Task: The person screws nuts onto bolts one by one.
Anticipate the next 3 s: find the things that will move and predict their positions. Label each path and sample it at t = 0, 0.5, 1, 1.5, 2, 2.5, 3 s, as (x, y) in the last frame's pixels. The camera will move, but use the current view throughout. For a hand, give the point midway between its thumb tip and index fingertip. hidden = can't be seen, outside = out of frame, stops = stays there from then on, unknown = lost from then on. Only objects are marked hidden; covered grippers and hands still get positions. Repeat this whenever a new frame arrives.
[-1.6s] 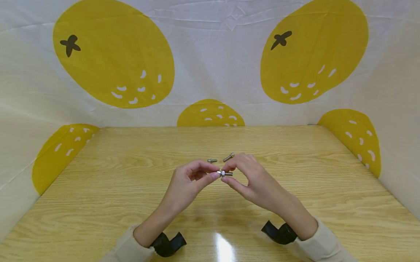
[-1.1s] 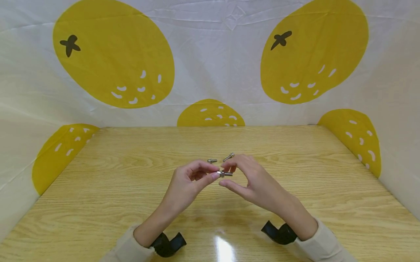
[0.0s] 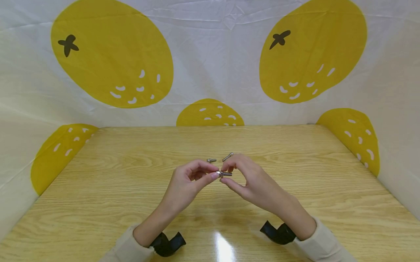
silver bolt: (225, 174) (220, 173) (225, 173) (219, 173) (224, 173) (225, 174) (212, 162)
silver hex nut: (222, 175) (221, 174) (221, 174) (221, 174) (220, 173) (221, 173) (210, 161)
left hand: (218, 174) (217, 174) (217, 174) (218, 175) (217, 173) (218, 174) (207, 162)
right hand: (221, 178) (221, 177) (221, 179) (222, 176) (220, 177) (220, 178) (231, 167)

